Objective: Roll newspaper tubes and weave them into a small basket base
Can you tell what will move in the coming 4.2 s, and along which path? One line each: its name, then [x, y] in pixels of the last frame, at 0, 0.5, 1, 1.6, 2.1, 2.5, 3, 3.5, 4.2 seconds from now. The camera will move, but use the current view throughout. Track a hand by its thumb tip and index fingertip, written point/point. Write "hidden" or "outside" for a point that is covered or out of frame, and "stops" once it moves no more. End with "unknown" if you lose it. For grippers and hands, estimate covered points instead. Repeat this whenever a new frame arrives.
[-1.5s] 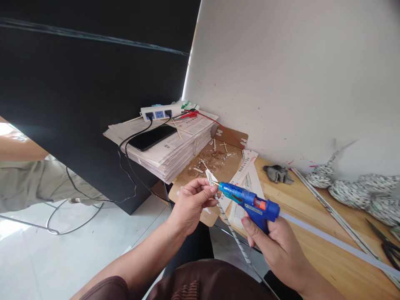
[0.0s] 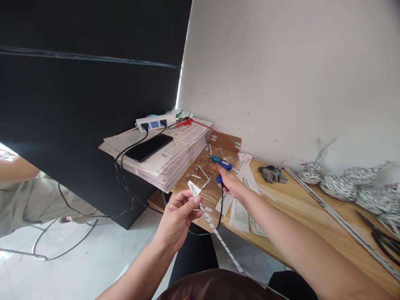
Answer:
rolled newspaper tube: [219, 237] [226, 238] [260, 254] [246, 216] [246, 218] [241, 215] [223, 215] [205, 210] [195, 212]
left hand: [200, 198]/[195, 196] [203, 196]/[198, 194] [222, 199]/[214, 196] [239, 205]/[232, 201] [240, 207]/[232, 205] [235, 207]/[229, 205] [218, 209]/[216, 208] [189, 211]/[185, 208] [181, 209]/[184, 205]
right hand: [218, 165]/[217, 177] [216, 172]/[220, 183] [228, 213]/[228, 219] [250, 222]/[250, 227] [247, 222]/[249, 227] [246, 219]/[252, 233] [226, 217]/[229, 231] [209, 214]/[214, 220] [201, 216]/[203, 218]

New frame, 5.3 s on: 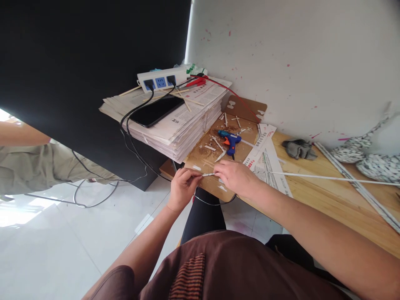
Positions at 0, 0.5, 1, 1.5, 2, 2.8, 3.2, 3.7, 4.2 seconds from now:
rolled newspaper tube: [297, 175] [302, 178] [300, 171] [321, 214] [245, 193] [282, 217] outside outside outside
left hand: [200, 176]/[201, 176] [199, 176]/[201, 175] [201, 175]/[201, 175] [201, 177]/[203, 179] [242, 191]/[239, 183] [266, 192]/[260, 190] [251, 179]/[244, 169] [255, 189]/[245, 187] [251, 187]/[242, 185]
right hand: [217, 173]/[217, 176] [214, 173]/[216, 176] [215, 176]/[215, 178] [226, 186]/[225, 188] [252, 193]/[247, 194] [297, 230]/[288, 237] [384, 229]/[360, 223] [369, 186]/[358, 186] [334, 171]/[325, 167]

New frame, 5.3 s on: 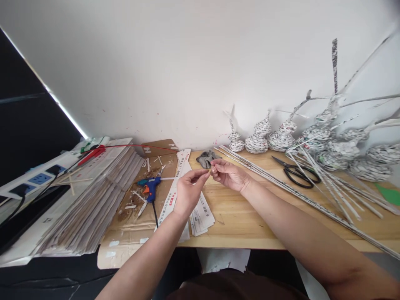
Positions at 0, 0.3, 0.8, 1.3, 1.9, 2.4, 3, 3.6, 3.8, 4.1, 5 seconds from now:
newspaper strip with red logo: [174, 189] [174, 189] [174, 189] [174, 189] [174, 189] [174, 189] [177, 183] [187, 183] [201, 214] [207, 217] [208, 225]
left hand: [208, 175]/[208, 172] [209, 176]/[210, 174] [208, 179]/[208, 181] [210, 181]/[211, 184] [213, 204]/[216, 202] [216, 247]/[225, 249] [175, 200]/[171, 187] [187, 199]/[186, 185] [202, 209]/[197, 187] [203, 210]/[194, 189] [191, 188]/[188, 195]
right hand: [216, 166]/[213, 163] [212, 169]/[210, 165] [210, 174]/[207, 171] [212, 170]/[209, 167] [209, 173]/[208, 169] [202, 181]/[204, 181] [201, 195]/[199, 190] [196, 188]/[196, 201] [199, 186]/[200, 197] [199, 190]/[200, 192] [199, 209]/[201, 210]

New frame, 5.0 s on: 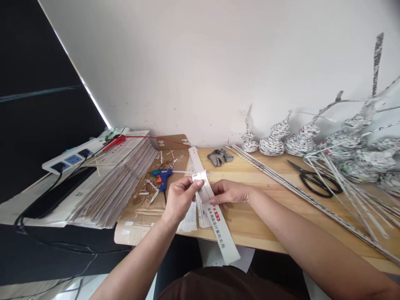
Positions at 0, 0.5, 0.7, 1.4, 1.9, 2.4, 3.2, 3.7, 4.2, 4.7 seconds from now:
newspaper strip with red logo: [217, 218] [218, 193] [213, 190] [213, 192] [212, 191] [219, 187] [218, 170] [208, 156] [222, 148] [220, 151]
left hand: [203, 182]/[199, 189] [206, 155]/[203, 161] [210, 158]/[210, 160] [209, 161]/[212, 163] [208, 160]/[210, 157] [210, 163]/[208, 149] [201, 156]/[202, 150] [178, 145]/[183, 148] unknown
right hand: [209, 202]/[210, 205] [224, 166]/[223, 155] [223, 166]/[225, 153] [214, 155]/[217, 162] [213, 165]/[215, 174] [213, 170]/[218, 175] [228, 156]/[229, 164] [256, 145]/[263, 155] [284, 143]/[285, 145] [269, 135]/[270, 144]

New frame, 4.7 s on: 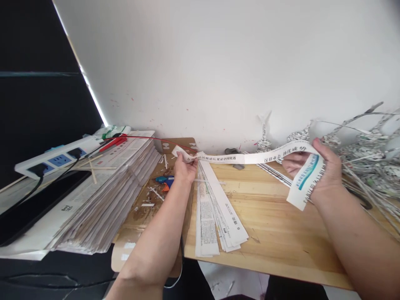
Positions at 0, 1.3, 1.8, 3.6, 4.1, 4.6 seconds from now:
newspaper strip with red logo: [247, 158] [217, 226] [218, 225] [234, 222] [233, 228] [231, 225]
left hand: [178, 151]/[187, 152] [188, 148]/[194, 162] [200, 149]/[206, 158] [220, 164]/[223, 162] [224, 166]/[228, 166] [228, 169]/[233, 171]

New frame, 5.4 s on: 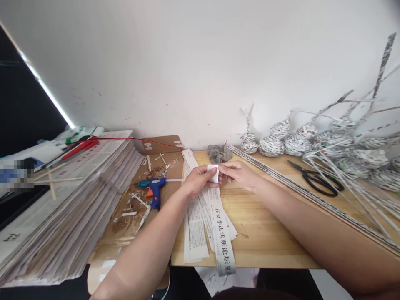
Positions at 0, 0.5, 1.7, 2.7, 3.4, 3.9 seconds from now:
left hand: [219, 168]/[223, 172] [222, 170]/[225, 175] [222, 170]/[226, 175] [224, 172]/[227, 177] [231, 179]/[231, 181] [229, 177]/[232, 181]
right hand: [219, 167]/[215, 173] [219, 168]/[215, 170] [221, 168]/[215, 172] [218, 169]/[219, 171] [216, 171]/[227, 174] [219, 170]/[219, 175]

